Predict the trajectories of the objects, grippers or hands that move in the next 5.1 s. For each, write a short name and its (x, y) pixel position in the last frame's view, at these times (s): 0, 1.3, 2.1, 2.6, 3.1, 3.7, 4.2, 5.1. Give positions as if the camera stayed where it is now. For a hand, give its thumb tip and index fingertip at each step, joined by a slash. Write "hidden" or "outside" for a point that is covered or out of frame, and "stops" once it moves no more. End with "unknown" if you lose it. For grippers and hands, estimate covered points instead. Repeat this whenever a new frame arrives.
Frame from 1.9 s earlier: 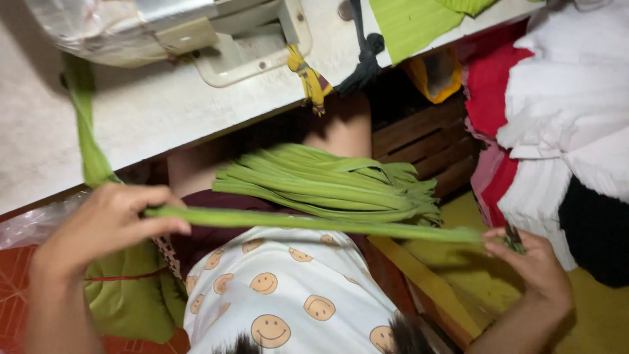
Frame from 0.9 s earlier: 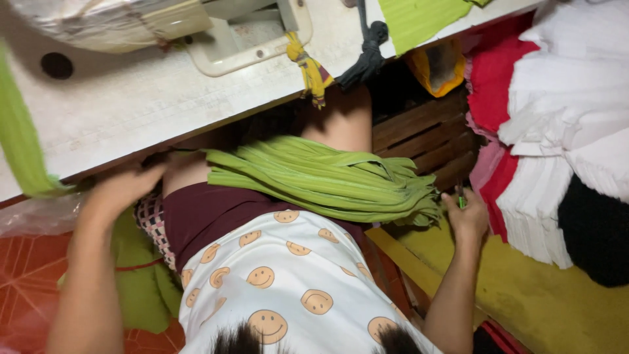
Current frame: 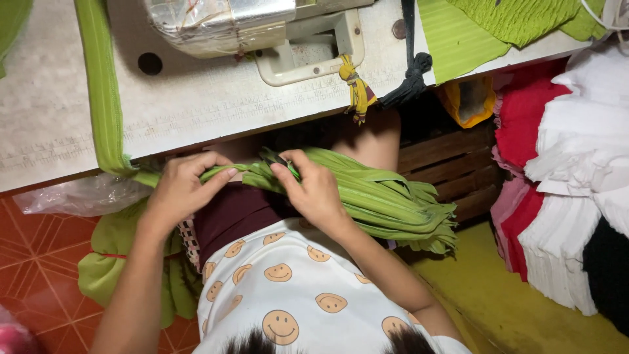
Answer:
green-handled thread snips: (283, 164) (358, 181) (339, 193) (534, 262) (467, 212) (265, 167) (279, 166) (536, 265)
long green fabric strip: (218, 172) (230, 157) (215, 183) (246, 162) (228, 163) (215, 178) (225, 180) (229, 169)
left hand: (234, 170)/(234, 172) (224, 156)/(193, 170) (289, 198)/(292, 191) (209, 175)/(233, 165) (228, 160)/(195, 171) (232, 178)/(236, 174) (245, 181)/(248, 179) (141, 181)/(177, 171)
right hand: (274, 170)/(282, 160) (344, 187)/(356, 174) (318, 192)/(322, 183) (523, 248)/(519, 256) (453, 196)/(468, 199) (261, 175)/(282, 178) (271, 171)/(282, 169) (536, 255)/(534, 262)

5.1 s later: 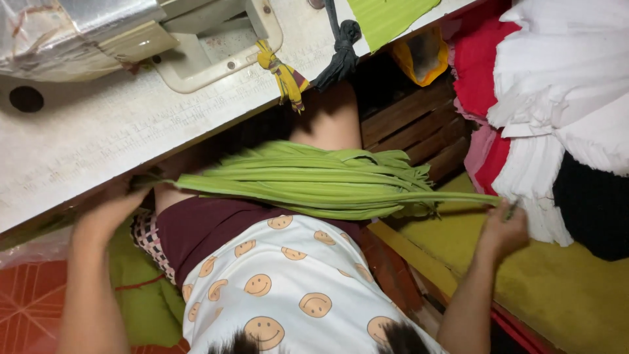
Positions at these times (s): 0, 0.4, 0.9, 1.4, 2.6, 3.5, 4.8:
green-handled thread snips: (510, 210) (455, 195) (208, 186) (225, 187) (511, 215) (235, 191) (263, 195)
long green fabric strip: (182, 182) (156, 183) (160, 194) (169, 195) (189, 182) (175, 201) (144, 207)
left hand: (92, 214)/(131, 194) (125, 183)/(124, 202) (157, 198)/(169, 198) (167, 200)/(179, 203) (116, 174)/(171, 169) (171, 188)/(180, 181) (229, 203)/(237, 190)
right hand: (509, 201)/(508, 208) (444, 184)/(460, 189) (207, 201)/(229, 187) (216, 198)/(234, 185) (501, 202)/(497, 208) (233, 203)/(245, 185) (246, 207)/(243, 185)

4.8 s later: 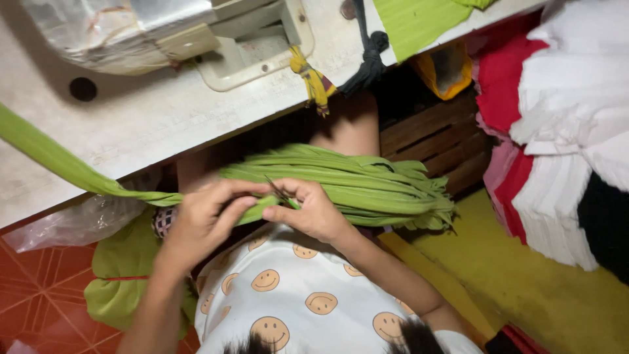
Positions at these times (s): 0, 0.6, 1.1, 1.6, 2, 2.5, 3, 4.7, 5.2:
green-handled thread snips: (282, 196) (539, 237) (470, 204) (231, 186) (269, 190) (526, 221) (469, 201) (529, 222) (467, 185)
long green fabric strip: (172, 199) (206, 185) (175, 186) (186, 201) (207, 208) (221, 191) (185, 184) (225, 177) (195, 175)
left hand: (250, 201)/(259, 189) (159, 197)/(165, 200) (181, 187)/(178, 204) (203, 194)/(209, 191) (227, 204)/(232, 207) (218, 205)/(223, 189) (182, 182)/(160, 196) (202, 179)/(195, 208) (189, 177)/(175, 189)
right hand: (266, 207)/(264, 185) (523, 220)/(528, 227) (461, 191)/(475, 192) (227, 199)/(250, 189) (249, 203)/(253, 178) (511, 207)/(519, 206) (457, 190)/(468, 189) (519, 216)/(524, 227) (450, 170)/(478, 174)

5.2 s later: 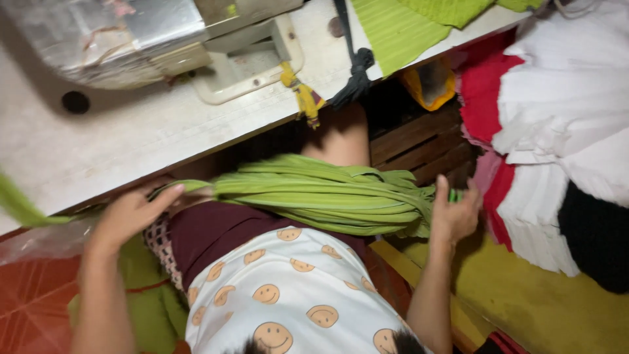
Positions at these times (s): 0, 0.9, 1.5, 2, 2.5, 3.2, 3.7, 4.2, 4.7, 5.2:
green-handled thread snips: (455, 196) (277, 205) (522, 243) (388, 185) (237, 198) (480, 219) (479, 219) (399, 212) (257, 201) (249, 192)
long green fabric strip: (187, 186) (165, 216) (203, 187) (192, 189) (194, 201) (209, 204) (194, 201) (181, 198) (104, 228) (116, 228)
left hand: (180, 188)/(166, 201) (245, 210)/(242, 223) (159, 215)/(161, 206) (178, 196)/(169, 204) (185, 204)/(189, 209) (215, 209)/(218, 200) (177, 190)/(169, 194) (178, 196)/(175, 183) (193, 201)/(193, 195) (197, 207)/(199, 201)
right hand: (438, 181)/(465, 184) (254, 221)/(259, 194) (502, 234)/(503, 237) (384, 191)/(391, 183) (239, 207)/(258, 205) (464, 208)/(462, 219) (471, 215)/(474, 215) (456, 214)/(461, 221) (252, 218)/(268, 198) (238, 199)/(257, 192)

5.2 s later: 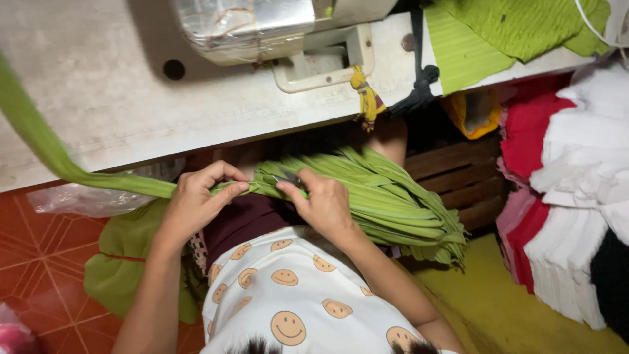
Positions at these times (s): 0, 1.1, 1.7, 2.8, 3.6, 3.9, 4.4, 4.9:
green-handled thread snips: (290, 181) (492, 243) (264, 182) (488, 230) (512, 277) (521, 283) (499, 255) (266, 183)
long green fabric strip: (172, 190) (217, 178) (206, 157) (276, 149) (243, 192) (204, 209) (225, 188) (224, 184)
left hand: (245, 185)/(247, 180) (215, 188)/(228, 170) (240, 198)/(233, 191) (330, 203)/(336, 182) (210, 180)/(229, 177) (139, 198)/(153, 190) (216, 193)/(212, 183) (224, 188)/(214, 185)
right hand: (280, 185)/(297, 183) (483, 236)/(500, 238) (266, 191)/(282, 189) (465, 219)/(464, 222) (507, 264)/(507, 265) (520, 266)/(512, 267) (491, 242)/(510, 252) (260, 195)/(286, 191)

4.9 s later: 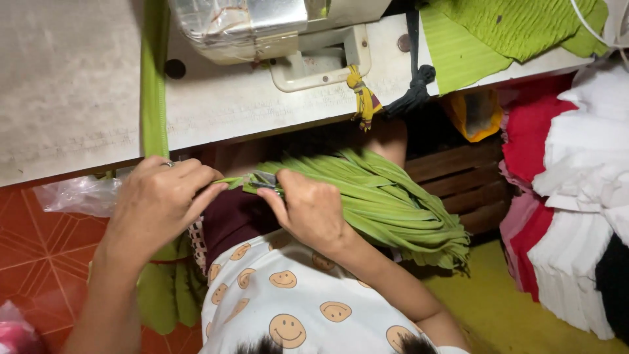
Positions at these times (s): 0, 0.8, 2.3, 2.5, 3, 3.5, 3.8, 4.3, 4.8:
green-handled thread snips: (265, 182) (272, 175) hidden (297, 185) (310, 174) (566, 256) (552, 276) (434, 239) (285, 193)
long green fabric strip: (224, 182) (205, 176) (209, 160) (219, 166) (235, 174) (253, 199) (239, 196) (220, 176) (161, 189)
left hand: (225, 186)/(215, 183) (249, 241)/(254, 235) (208, 161)/(212, 159) (224, 164)/(226, 162) (250, 179)/(252, 175) (256, 215)/(256, 205) (227, 199)/(223, 199) (224, 180)/(222, 175) (238, 187)/(241, 180)
right hand: (259, 193)/(285, 190) (269, 181)/(292, 187) (414, 206)/(409, 203) (291, 191)/(308, 180) (288, 185)/(301, 156) (543, 233)/(541, 245) (531, 261)/(531, 264) (488, 244)/(486, 250) (282, 204)/(295, 192)

